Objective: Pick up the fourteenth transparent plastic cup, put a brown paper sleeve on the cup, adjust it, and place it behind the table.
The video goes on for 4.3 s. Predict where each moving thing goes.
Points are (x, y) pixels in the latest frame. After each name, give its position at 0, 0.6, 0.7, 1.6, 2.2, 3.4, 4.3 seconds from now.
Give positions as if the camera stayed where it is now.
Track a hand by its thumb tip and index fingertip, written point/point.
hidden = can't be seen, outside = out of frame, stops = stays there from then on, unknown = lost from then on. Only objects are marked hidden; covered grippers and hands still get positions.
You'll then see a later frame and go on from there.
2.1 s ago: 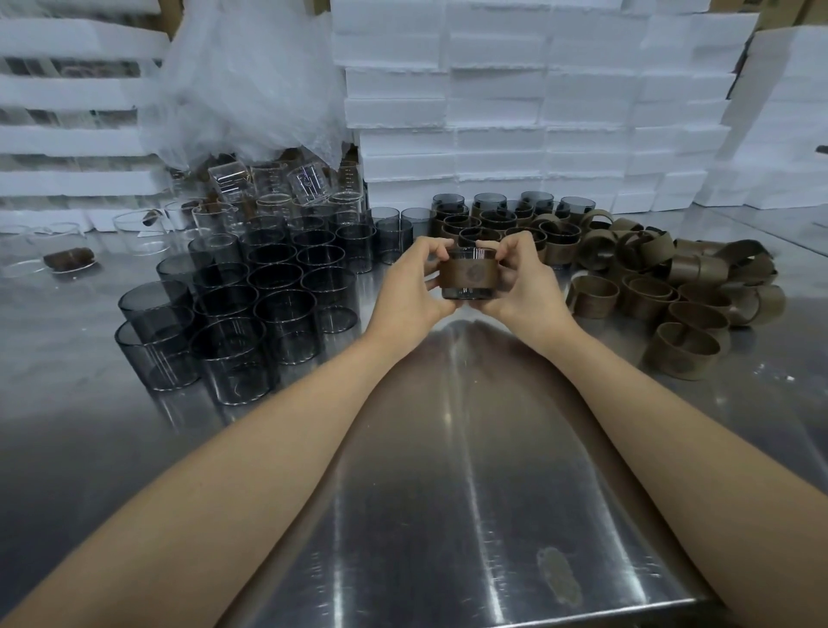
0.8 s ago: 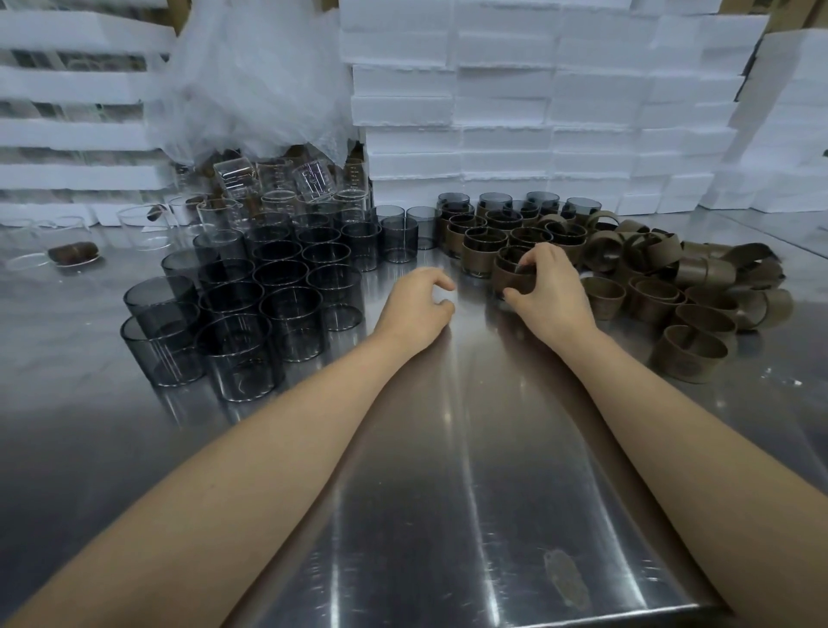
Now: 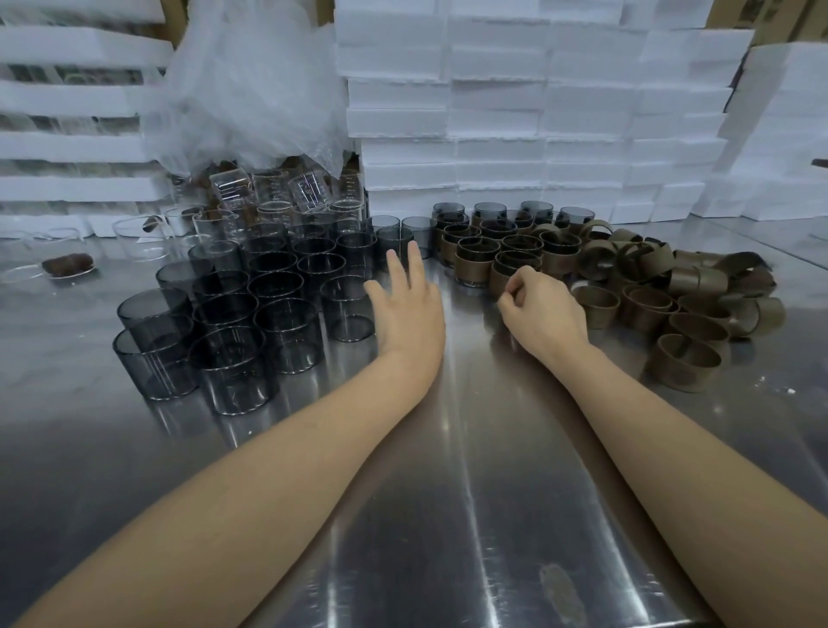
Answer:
smoky transparent cup: (348, 308) (455, 297) (441, 293) (468, 277) (462, 279) (461, 283) (455, 294)
left hand: (423, 299)/(419, 267) (477, 291)/(441, 232) (456, 278)/(393, 240) (450, 263)/(449, 249) (446, 261)/(451, 260) (476, 312)/(457, 272) (443, 263)/(450, 269)
right hand: (510, 292)/(510, 292) (508, 309)/(497, 289) (504, 312)/(494, 288) (447, 311)/(467, 248) (446, 313)/(459, 250) (452, 321)/(453, 267) (453, 323)/(452, 262)

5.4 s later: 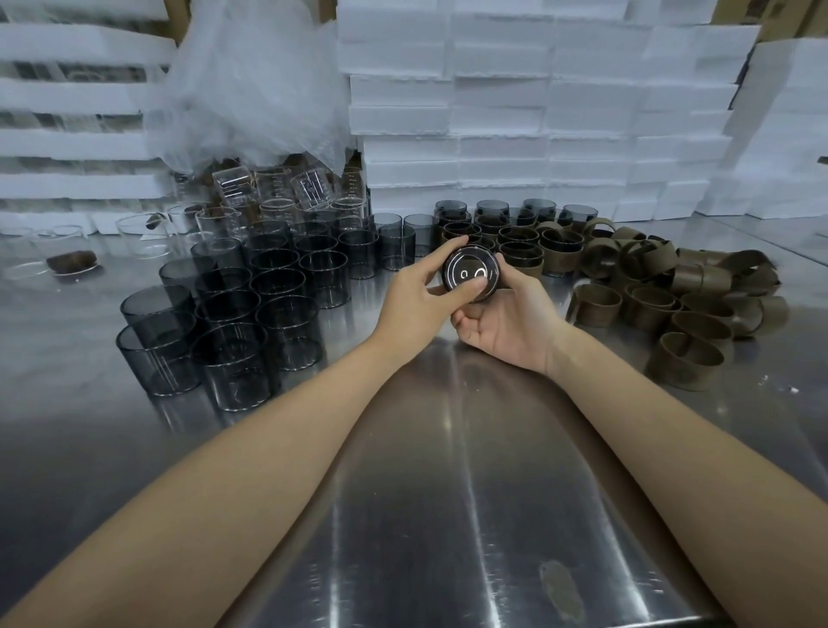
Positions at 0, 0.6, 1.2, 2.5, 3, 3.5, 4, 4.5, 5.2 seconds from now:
smoky transparent cup: (470, 273) (467, 277) (457, 286) (452, 287) (506, 275) (463, 284) (459, 288) (470, 284) (455, 277)
left hand: (480, 283)/(466, 238) (453, 250)/(464, 247) (478, 268)/(473, 259) (426, 239)/(457, 244) (505, 290)/(503, 239) (497, 268)/(432, 221) (415, 241)/(469, 272) (444, 244)/(479, 272) (453, 272)/(483, 297)
right hand: (488, 252)/(444, 283) (478, 260)/(440, 294) (468, 261)/(424, 287) (445, 280)/(434, 282) (495, 275)/(497, 280) (452, 317)/(468, 294) (436, 324)/(460, 262) (440, 322)/(480, 225) (462, 256)/(498, 234)

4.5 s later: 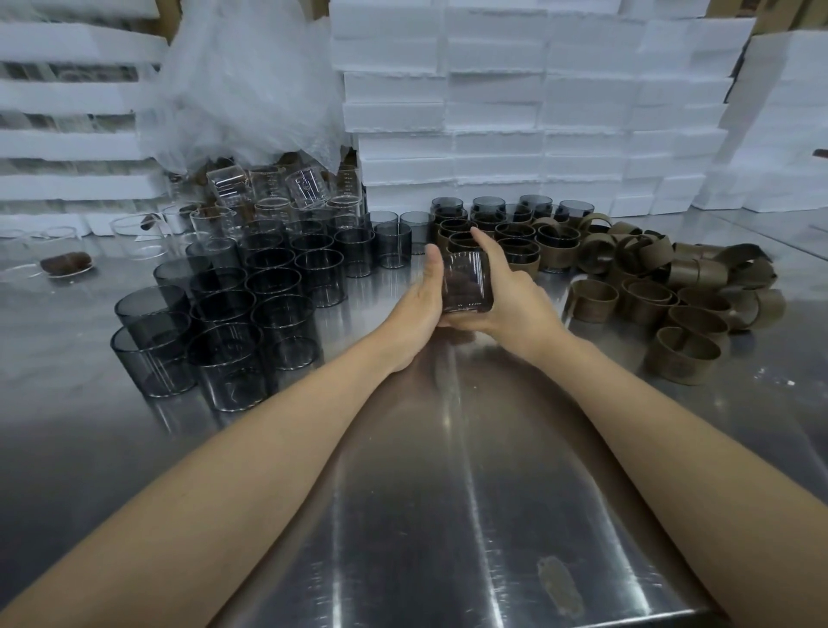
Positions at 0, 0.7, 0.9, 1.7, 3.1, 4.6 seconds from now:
smoky transparent cup: (466, 281) (451, 273) (482, 292) (465, 265) (439, 266) (469, 282)
brown paper sleeve: (593, 300) (593, 300) (593, 300) (593, 300) (593, 300) (485, 255)
left hand: (439, 241)/(476, 268) (449, 269)/(479, 294) (479, 272)/(478, 278) (454, 251)/(442, 220) (435, 244)/(446, 250) (473, 265)/(468, 254)
right hand: (436, 319)/(475, 221) (457, 253)/(493, 230) (535, 235)/(480, 241) (443, 297)/(466, 252) (476, 269)/(466, 244) (502, 247)/(489, 231)

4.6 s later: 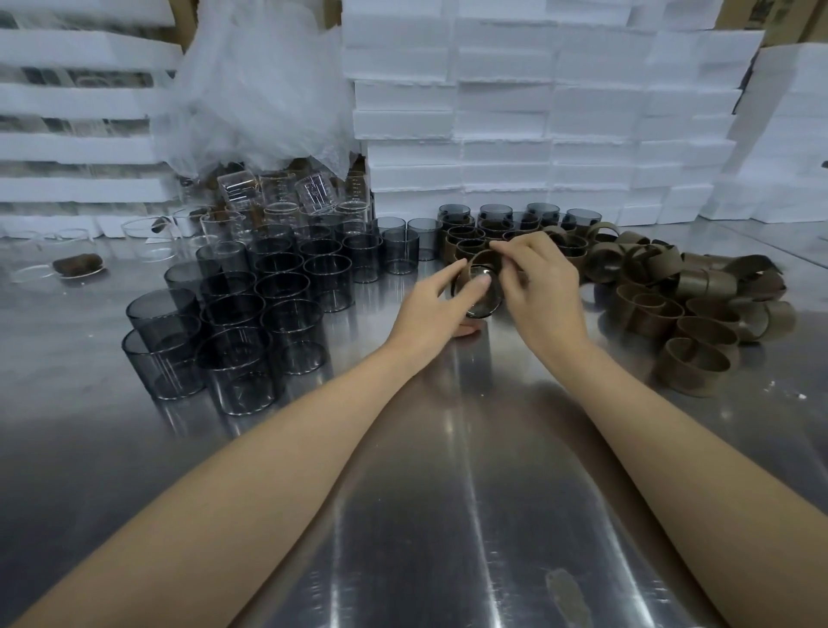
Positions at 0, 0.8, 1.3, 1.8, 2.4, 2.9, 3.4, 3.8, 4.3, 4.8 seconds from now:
smoky transparent cup: (477, 290) (470, 288) (467, 288) (472, 279) (467, 273) (470, 266) (467, 274) (469, 282) (464, 288) (459, 285)
brown paper sleeve: (494, 263) (475, 268) (473, 271) (475, 265) (469, 268) (470, 274) (468, 273) (469, 283) (465, 292) (459, 281)
left hand: (481, 273)/(476, 261) (462, 282)/(468, 261) (453, 286)/(478, 264) (454, 280)/(460, 257) (445, 242)/(465, 267) (437, 241)/(468, 261) (480, 305)/(449, 250) (458, 311)/(445, 270) (451, 321)/(442, 279) (439, 313)/(442, 253)
right hand: (510, 255)/(498, 239) (490, 265)/(477, 262) (490, 264)/(479, 262) (488, 258)/(479, 268) (490, 252)/(462, 265) (498, 243)/(463, 259) (480, 309)/(488, 244) (478, 311)/(495, 271) (477, 316)/(493, 277) (480, 310)/(474, 266)

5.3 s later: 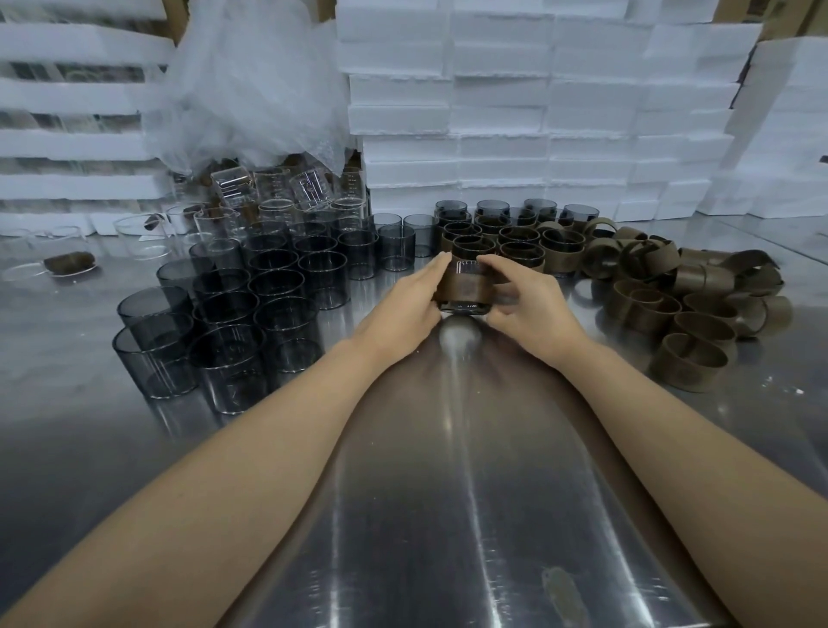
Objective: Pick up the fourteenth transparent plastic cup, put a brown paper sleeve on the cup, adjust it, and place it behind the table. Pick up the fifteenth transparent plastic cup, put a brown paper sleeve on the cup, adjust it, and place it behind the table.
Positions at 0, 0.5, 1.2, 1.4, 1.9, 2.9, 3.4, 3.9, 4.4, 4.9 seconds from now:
smoky transparent cup: (464, 286) (463, 289) (462, 288) (463, 288) (463, 288) (492, 281) (505, 275) stops
brown paper sleeve: (464, 287) (463, 290) (462, 290) (463, 289) (463, 290) (489, 286) (503, 282) (501, 275) stops
smoky transparent cup: (288, 335) (288, 335) (288, 335) (288, 335) (288, 335) (288, 335) (288, 335) (288, 335) (288, 335) (373, 301)
left hand: (428, 302)/(446, 250) (435, 307)/(454, 268) (434, 307)/(449, 261) (439, 315)/(448, 270) (450, 319)/(444, 281) (466, 318)/(464, 310) (445, 309)/(446, 311) (441, 311)/(446, 316) (392, 311)/(373, 267) (421, 300)/(452, 245)
right hand: (485, 309)/(475, 257) (488, 310)/(468, 272) (490, 310)/(474, 268) (491, 310)/(477, 268) (489, 310)/(476, 268) (495, 280)/(506, 260) (518, 280)/(517, 260) (514, 294)/(527, 238) (491, 297)/(485, 252) (487, 307)/(466, 280)

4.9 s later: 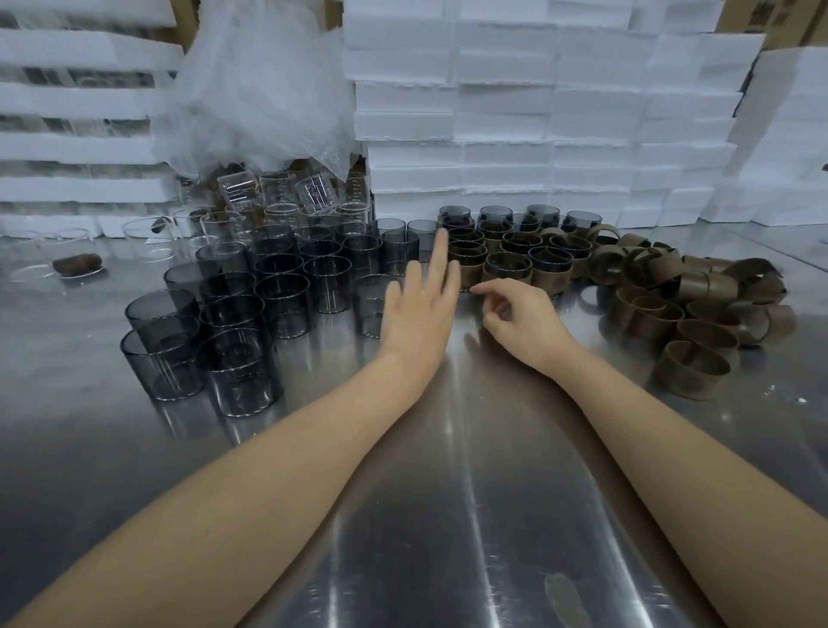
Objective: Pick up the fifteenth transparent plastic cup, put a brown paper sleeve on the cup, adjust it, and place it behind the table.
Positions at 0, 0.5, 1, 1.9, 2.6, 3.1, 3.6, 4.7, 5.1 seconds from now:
smoky transparent cup: (378, 306) (458, 287) (480, 268) (470, 283) (448, 298) (471, 275) (475, 276) (466, 284) (469, 285)
left hand: (425, 305)/(455, 251) (452, 294)/(436, 298) (468, 282)/(461, 235) (452, 263)/(456, 268) (480, 297)/(441, 272) (479, 303)/(461, 259) (452, 281)/(456, 254) (491, 306)/(470, 240) (482, 280)/(478, 245)
right hand: (490, 312)/(469, 285) (460, 323)/(478, 270) (463, 294)/(488, 240) (458, 318)/(470, 252) (453, 326)/(450, 264) (456, 309)/(471, 250) (455, 318)/(468, 254) (486, 262)/(446, 289) (484, 266)/(443, 296)

